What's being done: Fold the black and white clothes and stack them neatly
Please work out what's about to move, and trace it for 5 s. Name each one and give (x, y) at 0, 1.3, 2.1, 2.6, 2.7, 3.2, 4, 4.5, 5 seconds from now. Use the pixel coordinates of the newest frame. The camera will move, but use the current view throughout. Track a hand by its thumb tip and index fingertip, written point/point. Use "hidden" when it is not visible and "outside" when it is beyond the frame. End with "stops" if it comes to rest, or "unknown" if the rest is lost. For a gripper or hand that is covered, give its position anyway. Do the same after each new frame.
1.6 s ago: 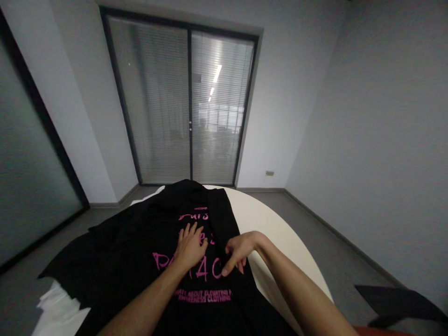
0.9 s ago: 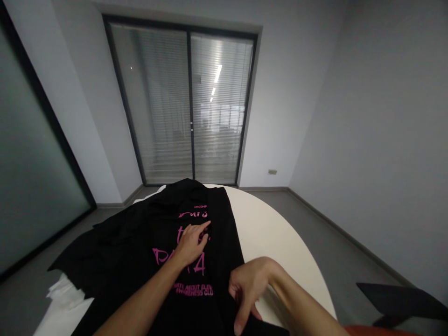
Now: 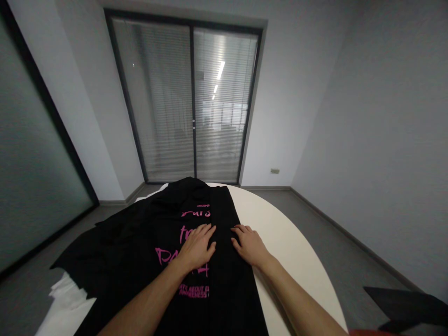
black T-shirt with pink lettering: (199, 254) (196, 242) (197, 243) (198, 243) (200, 244) (211, 244) (209, 249) (211, 252) (214, 257)
left hand: (214, 243)/(217, 227) (214, 241)/(218, 226) (215, 241)/(216, 224) (216, 242)/(216, 225) (219, 244)/(218, 226) (238, 250)/(240, 234) outside unknown
right hand: (233, 238)/(231, 230) (218, 195)/(217, 196) (217, 202)/(218, 190) (231, 198)/(236, 199) (234, 198)/(238, 199) (244, 201)/(250, 200) (249, 213)/(253, 214) (250, 214)/(255, 214) (248, 214)/(248, 207)

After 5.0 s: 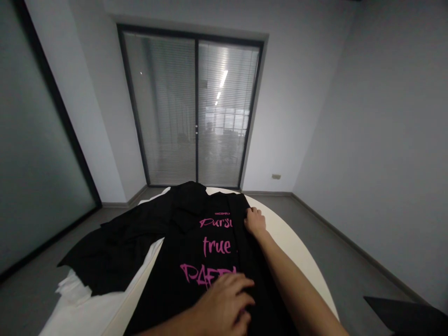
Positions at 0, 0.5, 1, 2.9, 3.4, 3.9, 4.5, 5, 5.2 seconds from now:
left hand: (248, 317)/(257, 306) (183, 223)/(185, 218) unknown
right hand: (247, 218)/(247, 212) (234, 216)/(234, 213) (232, 216)/(231, 212) (225, 221)/(227, 215) (227, 227)/(229, 217) (227, 229)/(228, 219) unknown

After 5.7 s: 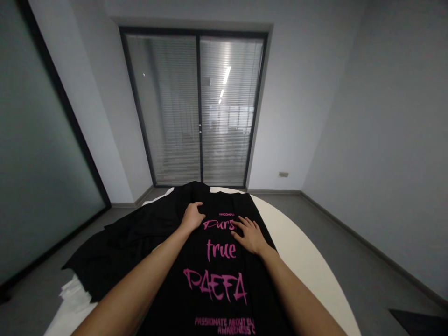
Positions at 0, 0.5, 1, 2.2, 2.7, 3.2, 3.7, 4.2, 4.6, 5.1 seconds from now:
black T-shirt with pink lettering: (218, 265) (227, 266) (230, 267) (230, 264) (232, 264) stops
left hand: (204, 216)/(202, 204) (216, 230)/(217, 223) (220, 236)/(222, 227) (222, 234)/(226, 229) (229, 244)/(234, 246) (229, 248)/(237, 254) (220, 240)/(227, 246) (213, 234)/(219, 231) (219, 239)/(223, 240) (231, 258)/(230, 240)

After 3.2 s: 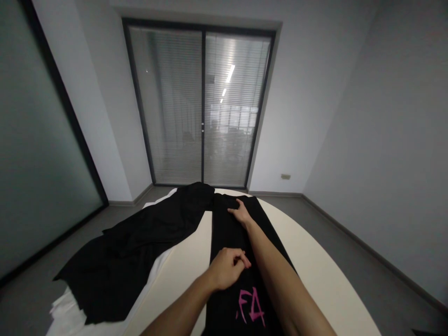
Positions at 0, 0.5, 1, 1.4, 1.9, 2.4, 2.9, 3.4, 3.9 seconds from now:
black T-shirt with pink lettering: (246, 276) (247, 274) (245, 274) (245, 274) (246, 274) (244, 263) (248, 271) (250, 275) (252, 275)
left hand: (242, 262)/(252, 269) (231, 251)/(240, 259) (223, 243)/(230, 240) (230, 249)/(234, 251) (244, 272)/(242, 250) (241, 256)/(240, 247) outside/(205, 322) outside outside
right hand: (229, 209)/(237, 199) (228, 203)/(238, 196) (230, 202)/(235, 196) (237, 202)/(239, 196) (240, 220)/(247, 214) (248, 213)/(250, 212) (245, 243)/(242, 229) (248, 251)/(241, 248) (252, 252)/(245, 248)

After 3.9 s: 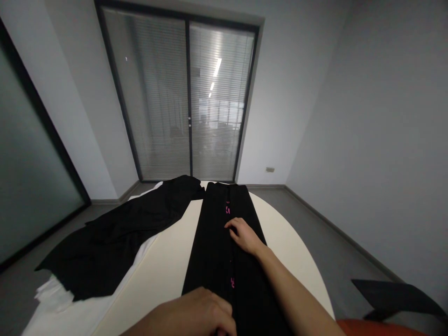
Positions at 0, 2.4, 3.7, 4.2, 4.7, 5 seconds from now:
black T-shirt with pink lettering: (227, 246) (225, 258) stops
right hand: (230, 230)/(224, 228) (229, 234)/(225, 233) (221, 197)/(228, 193) (225, 193)/(225, 186) (221, 205)/(228, 208) (224, 208)/(228, 208)

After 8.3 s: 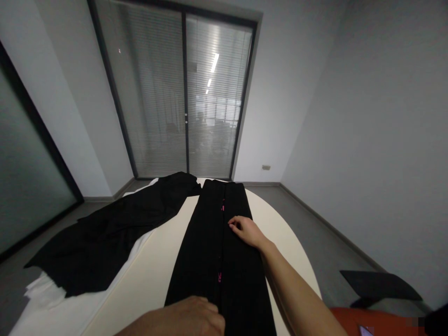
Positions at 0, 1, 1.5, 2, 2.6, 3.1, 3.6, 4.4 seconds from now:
black T-shirt with pink lettering: (221, 243) (223, 239) (223, 233) (219, 251) (219, 238) (219, 236) (218, 236) (212, 262)
left hand: outside (207, 240)/(214, 253) (199, 240)/(199, 242) (187, 284)/(186, 284) (191, 236)/(191, 231) (188, 233)/(187, 223) (186, 252)/(187, 239) (172, 283)/(176, 282)
right hand: (232, 226)/(229, 225) (219, 244)/(217, 246) (226, 231)/(224, 229) (227, 269)/(232, 267) (224, 223)/(219, 216) (240, 219)/(240, 214) (238, 234)/(244, 230) outside/(214, 334)

